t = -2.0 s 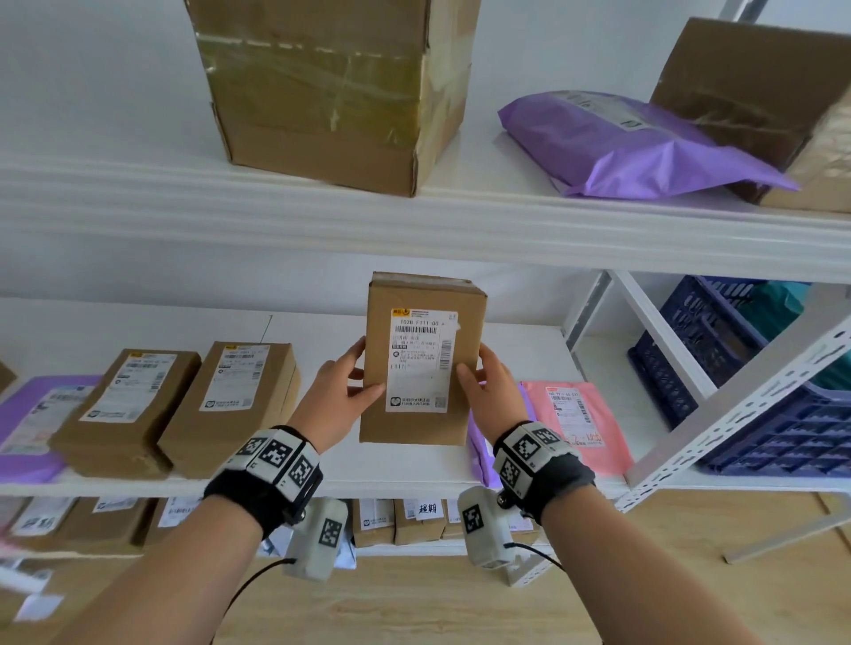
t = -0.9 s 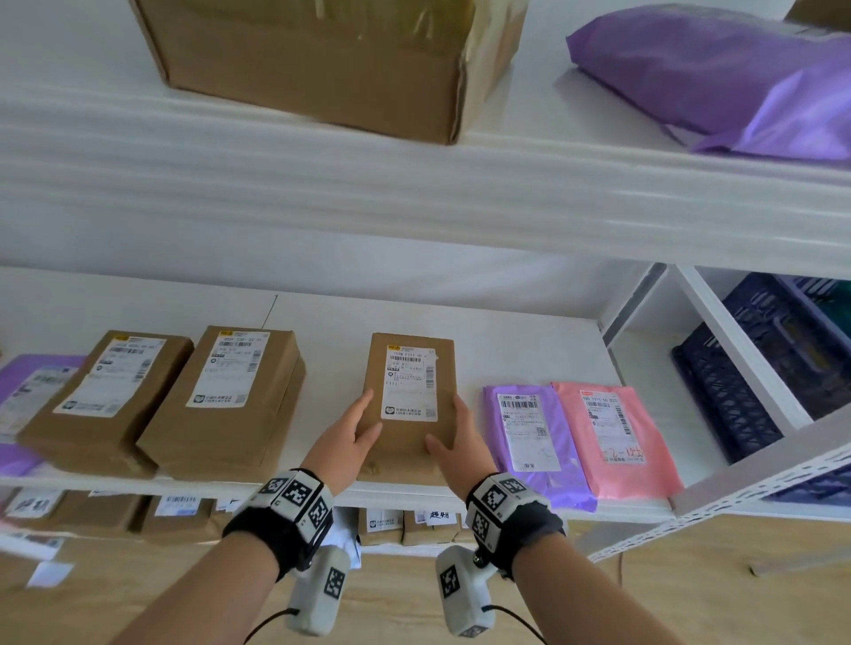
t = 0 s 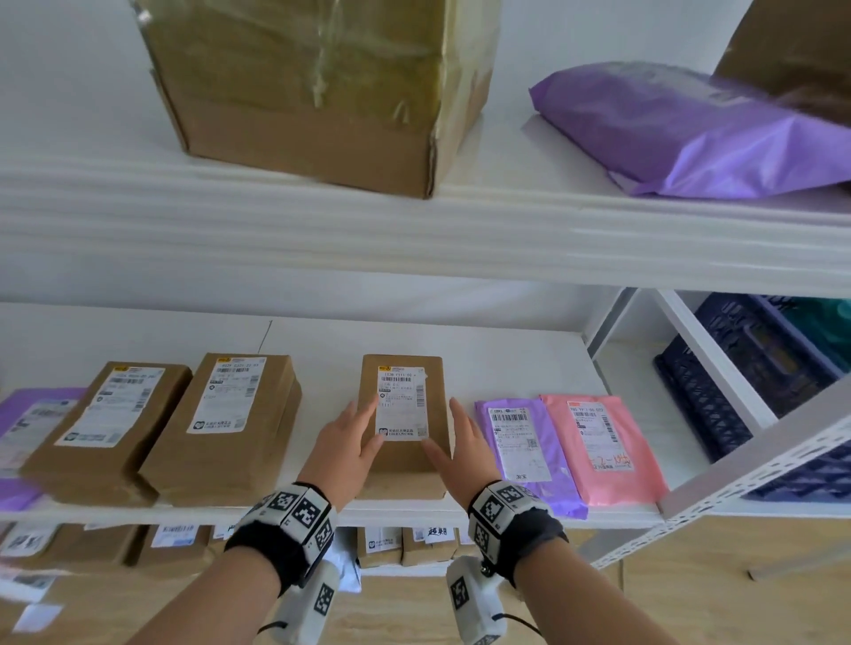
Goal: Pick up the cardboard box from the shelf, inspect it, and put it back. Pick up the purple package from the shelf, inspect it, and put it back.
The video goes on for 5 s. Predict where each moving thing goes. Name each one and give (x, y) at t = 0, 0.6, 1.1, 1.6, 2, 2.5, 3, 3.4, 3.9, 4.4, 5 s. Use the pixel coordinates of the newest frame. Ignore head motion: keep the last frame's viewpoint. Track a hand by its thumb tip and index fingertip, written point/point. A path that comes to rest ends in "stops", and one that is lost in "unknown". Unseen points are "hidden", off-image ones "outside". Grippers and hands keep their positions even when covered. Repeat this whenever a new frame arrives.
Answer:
left hand: (382, 430)/(376, 388) (430, 378)/(421, 320) (484, 402)/(471, 325) (586, 412)/(559, 337) (587, 459)/(549, 389) (558, 458)/(527, 397) (554, 481)/(520, 425) (541, 495)/(508, 440) (528, 484)/(498, 433) (522, 488)/(493, 437) (504, 494)/(486, 444)
right hand: (426, 436)/(453, 393) (457, 393)/(478, 342) (510, 403)/(537, 339) (616, 406)/(632, 340) (619, 444)/(623, 380) (589, 438)/(596, 386) (573, 471)/(581, 420) (560, 484)/(569, 436) (548, 480)/(558, 432) (543, 485)/(552, 438) (544, 490)/(548, 445)

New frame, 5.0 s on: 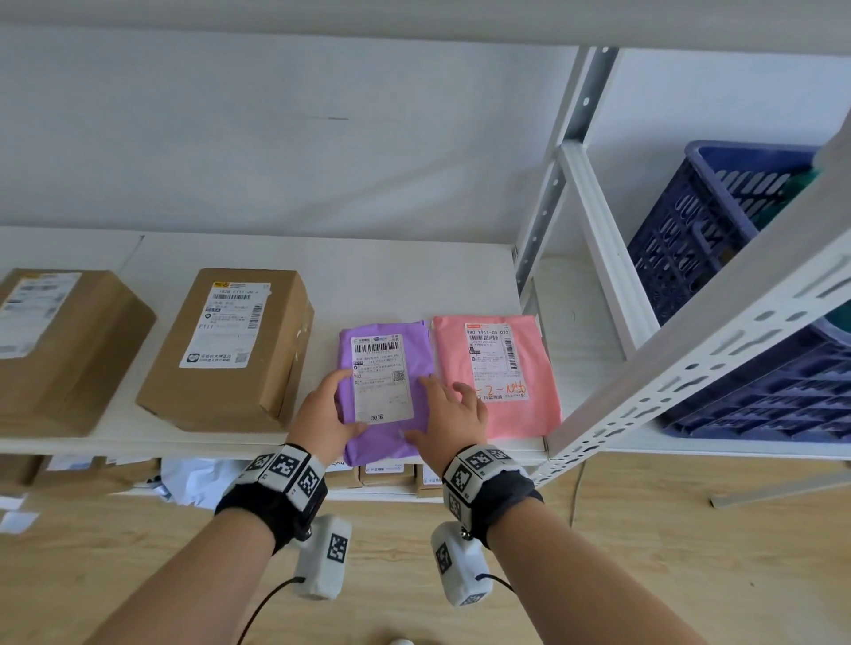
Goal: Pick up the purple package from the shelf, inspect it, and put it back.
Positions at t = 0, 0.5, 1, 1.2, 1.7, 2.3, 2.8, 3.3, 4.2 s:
flat purple mailer package: (387, 388) (384, 367) (380, 345) (375, 335) (394, 331) (391, 335) (383, 328) (395, 341) (413, 365)
left hand: (362, 429)/(351, 374) (356, 407)/(343, 338) (333, 401)/(317, 311) (328, 398)/(306, 303) (341, 405)/(294, 316) (332, 386)/(332, 353) (355, 380)/(351, 348) (403, 424)/(421, 436) (341, 370)/(311, 318)
right hand: (403, 425)/(421, 375) (412, 404)/(440, 359) (424, 370)/(432, 347) (421, 362)/(434, 332) (454, 375)/(463, 337) (448, 377)/(461, 336) (358, 405)/(400, 320) (371, 382)/(397, 368) (452, 373)/(444, 371)

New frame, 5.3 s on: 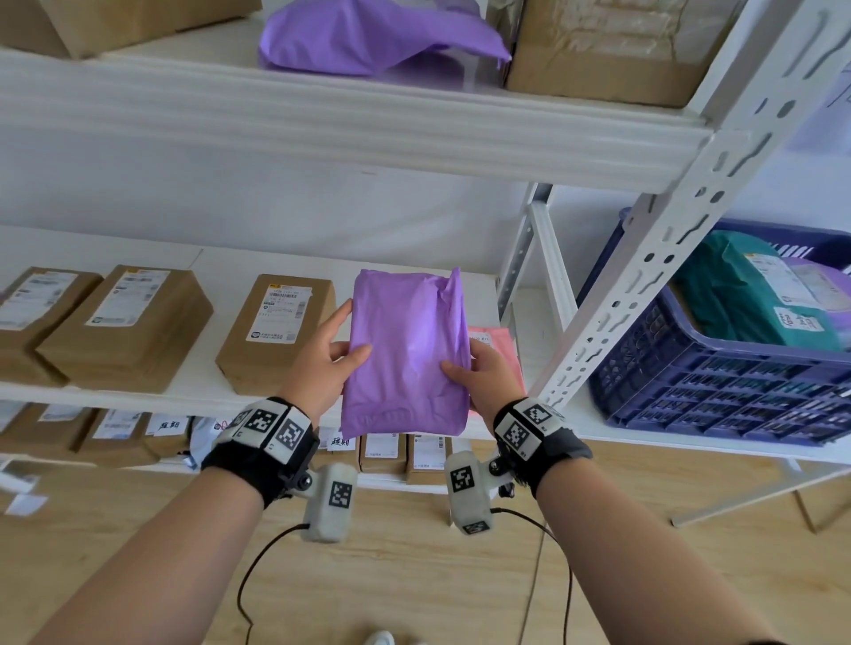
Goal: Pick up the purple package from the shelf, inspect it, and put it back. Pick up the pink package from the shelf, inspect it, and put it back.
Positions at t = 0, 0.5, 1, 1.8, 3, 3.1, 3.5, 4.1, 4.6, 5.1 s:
flat purple mailer package: (406, 352) (406, 357) (416, 348) (391, 335) (386, 320) (384, 325) (384, 338) (385, 343) (389, 330) (389, 330)
left hand: (368, 345)/(353, 297) (370, 350)/(354, 307) (389, 349)/(353, 311) (401, 335)/(389, 317) (360, 379)/(354, 358) (357, 383)/(353, 362) (357, 391)/(353, 378) (360, 397)/(366, 390) (364, 386)/(368, 367) (455, 373)/(442, 349)
right hand: (439, 365)/(439, 348) (442, 367)/(440, 352) (454, 355)/(455, 355) (406, 364)/(405, 338) (415, 383)/(426, 339) (417, 396)/(421, 346) (416, 399)/(415, 357) (422, 397)/(407, 375) (443, 383)/(444, 354) (483, 381)/(511, 353)

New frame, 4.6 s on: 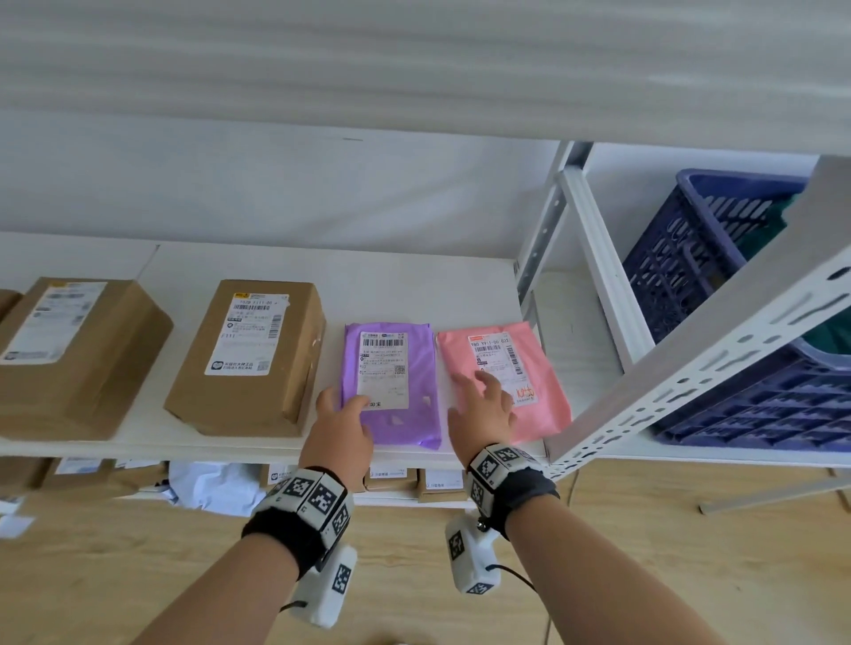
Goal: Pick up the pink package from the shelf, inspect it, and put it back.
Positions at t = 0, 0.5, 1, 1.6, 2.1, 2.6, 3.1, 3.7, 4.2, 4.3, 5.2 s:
pink mailer package: (504, 380) (504, 380) (508, 381) (502, 375) (458, 359) (441, 371) (444, 438) (447, 451) (433, 435) (428, 430) (493, 434)
left hand: (362, 420)/(366, 392) (476, 398)/(458, 363) (477, 406)/(456, 369) (471, 398)/(484, 385) (414, 381)/(423, 368) (389, 384)/(367, 363) (368, 397)/(365, 374) (370, 412)/(366, 404) (364, 401)/(362, 386) (361, 396)/(361, 381) (436, 412)/(464, 384)
right hand: (461, 408)/(460, 370) (510, 401)/(542, 362) (508, 427)/(505, 392) (493, 409)/(504, 381) (508, 372)/(518, 358) (488, 382)/(488, 367) (502, 410)/(497, 397) (506, 420)/(509, 410) (506, 412)/(520, 365) (506, 407)/(526, 355) (504, 400)/(493, 370)

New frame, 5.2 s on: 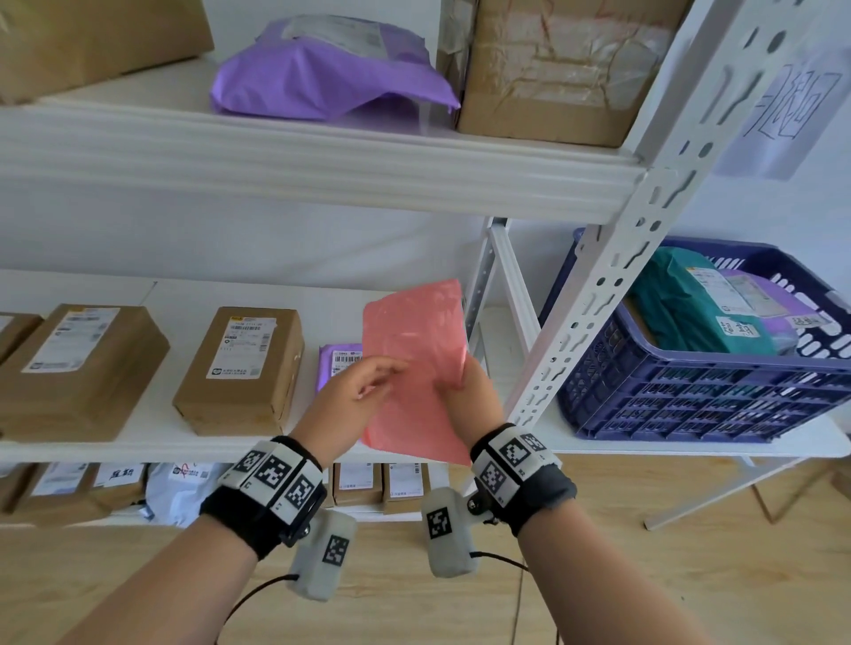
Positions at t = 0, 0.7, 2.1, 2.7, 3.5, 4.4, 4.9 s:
pink mailer package: (416, 370) (387, 355) (395, 350) (393, 336) (392, 361) (429, 357) (443, 376)
left hand: (389, 382)/(407, 360) (339, 355)/(337, 349) (413, 364)/(406, 348) (406, 361)/(404, 344) (363, 367)/(369, 355) (389, 362)/(393, 353) (408, 393)/(413, 369)
right hand: (439, 380)/(431, 360) (414, 387)/(421, 369) (423, 369)/(411, 360) (383, 409)/(386, 372) (448, 386)/(446, 371) (473, 374)/(471, 355) (468, 405)/(478, 368)

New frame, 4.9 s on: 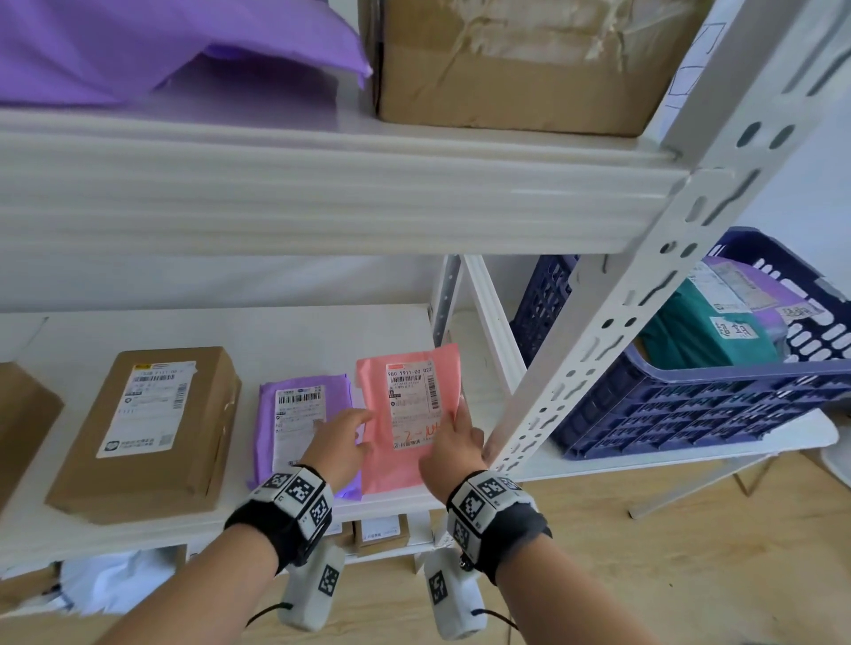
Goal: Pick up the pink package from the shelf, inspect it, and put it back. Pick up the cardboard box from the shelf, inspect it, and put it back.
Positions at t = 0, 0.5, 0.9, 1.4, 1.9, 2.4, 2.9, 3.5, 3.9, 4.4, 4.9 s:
pink mailer package: (410, 415) (408, 424) (415, 434) stops
left hand: (368, 442)/(373, 408) (375, 448)/(372, 414) (387, 469)/(388, 432) (401, 487)/(398, 446) (382, 444)/(373, 403) (351, 421)/(324, 374) (220, 458)/(185, 408) outside outside outside/(203, 633) outside/(299, 602)
right hand: (441, 454)/(450, 402) (425, 453)/(453, 408) (422, 468)/(417, 437) (415, 491)/(412, 461) (409, 448)/(407, 413) (365, 428)/(380, 373) (248, 457)/(268, 380) outside outside/(22, 629) outside/(311, 604) outside/(381, 573)

